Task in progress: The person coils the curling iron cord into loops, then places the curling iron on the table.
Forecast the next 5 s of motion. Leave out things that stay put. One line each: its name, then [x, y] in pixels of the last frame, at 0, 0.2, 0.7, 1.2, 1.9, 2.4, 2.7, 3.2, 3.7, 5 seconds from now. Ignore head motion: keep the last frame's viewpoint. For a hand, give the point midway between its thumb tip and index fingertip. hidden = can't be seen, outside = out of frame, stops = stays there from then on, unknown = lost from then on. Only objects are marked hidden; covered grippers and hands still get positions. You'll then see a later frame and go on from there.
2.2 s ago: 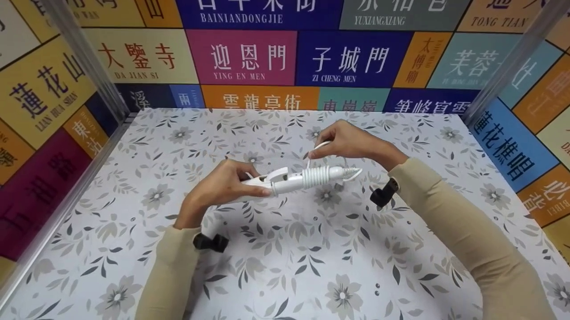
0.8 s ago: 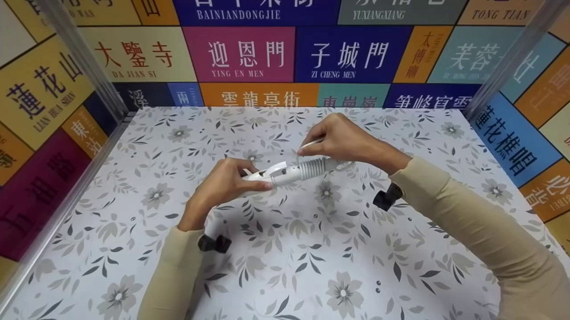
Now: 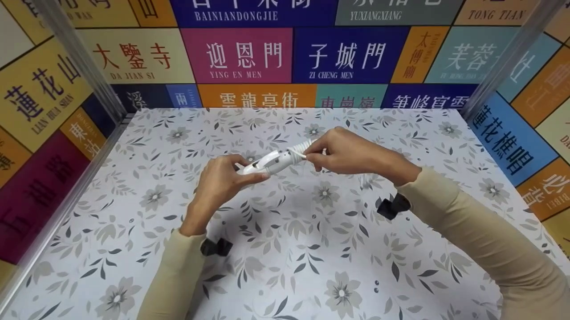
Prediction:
white curling iron with cord: [283, 158] [274, 149] [272, 146] [275, 149] [290, 173] [292, 184] [295, 191] [296, 190] [291, 177] [270, 148]
left hand: [264, 169] [258, 162] [254, 158] [257, 162] [268, 179] [268, 188] [271, 192] [274, 194] [272, 183] [255, 160]
right hand: [313, 158] [306, 162] [303, 171] [304, 176] [315, 172] [313, 170] [311, 175] [311, 170] [310, 161] [299, 168]

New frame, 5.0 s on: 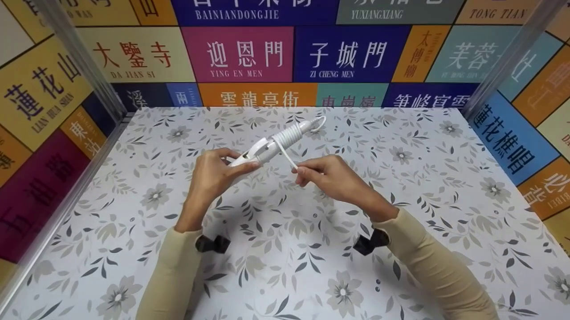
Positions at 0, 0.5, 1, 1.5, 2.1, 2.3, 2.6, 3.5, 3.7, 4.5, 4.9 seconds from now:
white curling iron with cord: [271, 147] [276, 149] [285, 161] [294, 177] [296, 195] [297, 201] [297, 193] [289, 175] [289, 176] [294, 180] [297, 171]
left hand: [256, 159] [260, 162] [267, 169] [273, 182] [278, 197] [280, 200] [281, 199] [276, 181] [276, 181] [279, 185] [281, 175]
right hand: [301, 167] [300, 177] [301, 183] [308, 177] [310, 180] [309, 182] [307, 176] [297, 166] [296, 168] [303, 170] [306, 163]

